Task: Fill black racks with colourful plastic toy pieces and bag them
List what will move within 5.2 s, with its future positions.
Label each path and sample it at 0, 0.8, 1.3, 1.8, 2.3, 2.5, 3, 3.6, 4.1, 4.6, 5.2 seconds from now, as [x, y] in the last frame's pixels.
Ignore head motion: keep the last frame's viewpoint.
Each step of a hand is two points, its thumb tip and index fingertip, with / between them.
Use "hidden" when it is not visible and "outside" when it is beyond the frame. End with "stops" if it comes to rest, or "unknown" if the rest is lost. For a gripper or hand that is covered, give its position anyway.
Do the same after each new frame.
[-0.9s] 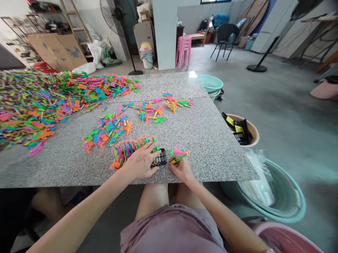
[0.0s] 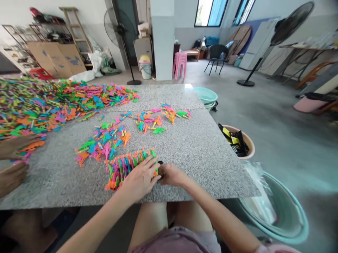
green toy pieces: [158, 130] [180, 147] [177, 149] [158, 159] [155, 157] [154, 157] [154, 155] stops
orange and green toy pieces: [171, 117] [171, 117] [171, 117] [171, 117] [171, 117] [171, 117] [171, 117] [171, 126] [172, 142] [168, 153] [161, 173]
right hand: [162, 173]/[159, 168] [184, 139]/[181, 139] [179, 159]/[178, 158] [157, 159]/[154, 156] [154, 161]/[151, 158] [153, 160]/[151, 158] [153, 164]/[151, 160] [172, 134]/[170, 134] [173, 135]/[172, 137] unknown

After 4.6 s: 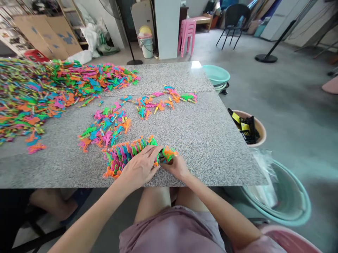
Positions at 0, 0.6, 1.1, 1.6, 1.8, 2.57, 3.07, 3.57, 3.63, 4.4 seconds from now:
orange and green toy pieces: [170, 141] [162, 163] [159, 163] [159, 163] [159, 163] [159, 163] hidden hidden hidden hidden
orange and blue toy pieces: [175, 98] [175, 98] [175, 98] [174, 107] [174, 112] [183, 139] [165, 144] [161, 146] [160, 145] [156, 139]
left hand: [157, 164]/[163, 150] [162, 162]/[166, 152] [157, 165]/[162, 159] [154, 167]/[163, 158] [154, 165]/[162, 160] [159, 164]/[162, 158] stops

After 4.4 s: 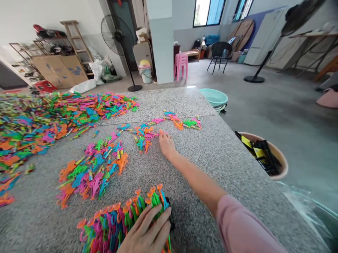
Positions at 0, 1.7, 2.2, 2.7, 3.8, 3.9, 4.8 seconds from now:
orange and pink toy pieces: [163, 134] [167, 230] hidden hidden hidden hidden hidden
green toy pieces: [190, 124] [190, 124] [188, 124] [193, 140] [179, 173] [173, 192] [165, 194]
right hand: [161, 141]/[158, 137] [179, 198]/[176, 186] [194, 131]/[191, 129] [190, 150]/[191, 152] [180, 187]/[179, 185] [165, 198]/[163, 193] [162, 199]/[158, 199]

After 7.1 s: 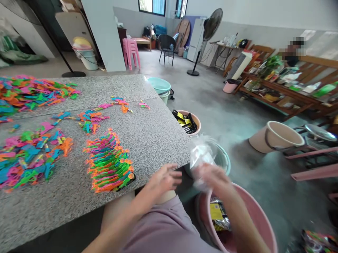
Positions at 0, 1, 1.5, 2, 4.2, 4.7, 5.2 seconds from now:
black rack of colourful toys: [109, 162] [109, 162] [109, 162] [109, 162] [132, 212] [127, 208] [125, 206]
clear plastic bag: [202, 162] [185, 165] [175, 158] [93, 114] [131, 163] [124, 154] [122, 156]
left hand: [173, 180]/[176, 169] [201, 175]/[193, 169] unknown
right hand: [200, 174]/[199, 175] [202, 165]/[201, 168] [198, 164]/[198, 161] [115, 121]/[119, 125] [141, 188]/[145, 192] [144, 174]/[143, 176] [145, 179]/[139, 181]

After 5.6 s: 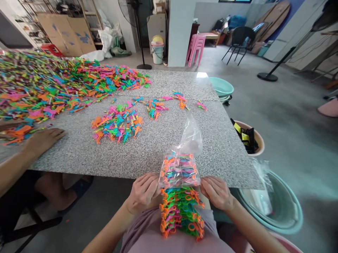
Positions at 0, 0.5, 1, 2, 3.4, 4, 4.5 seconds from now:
black rack of colourful toys: [181, 195] [184, 198] [184, 198] [182, 187] [176, 99] [159, 113] [161, 133]
clear plastic bag: [183, 155] [187, 169] [188, 167] [184, 157] [177, 96] [159, 110] [162, 132]
left hand: [158, 185]/[163, 184] [161, 201]/[165, 198] [158, 199]/[163, 198] [158, 165]/[159, 166] [146, 43]/[152, 60] [101, 48]/[112, 37] [136, 113]/[140, 113]
right hand: [201, 186]/[196, 185] [211, 208]/[201, 203] [212, 208]/[206, 206] [212, 174]/[217, 184] [219, 54]/[229, 62] [190, 54]/[209, 57] unknown

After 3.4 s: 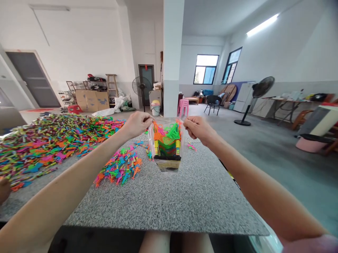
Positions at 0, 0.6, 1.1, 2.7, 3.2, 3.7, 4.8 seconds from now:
black rack of colourful toys: [167, 144] [157, 153] [158, 168] hidden hidden hidden hidden
clear plastic bag: [167, 143] [157, 151] [158, 167] hidden hidden hidden hidden
small heap of colourful toy pieces: [119, 167] [119, 167] [119, 167] [119, 167] [119, 167] [118, 174] [158, 166]
left hand: [152, 121]/[154, 126] [132, 124]/[137, 119] [142, 153]/[144, 153] unknown
right hand: [185, 124]/[188, 128] [171, 124]/[179, 126] unknown

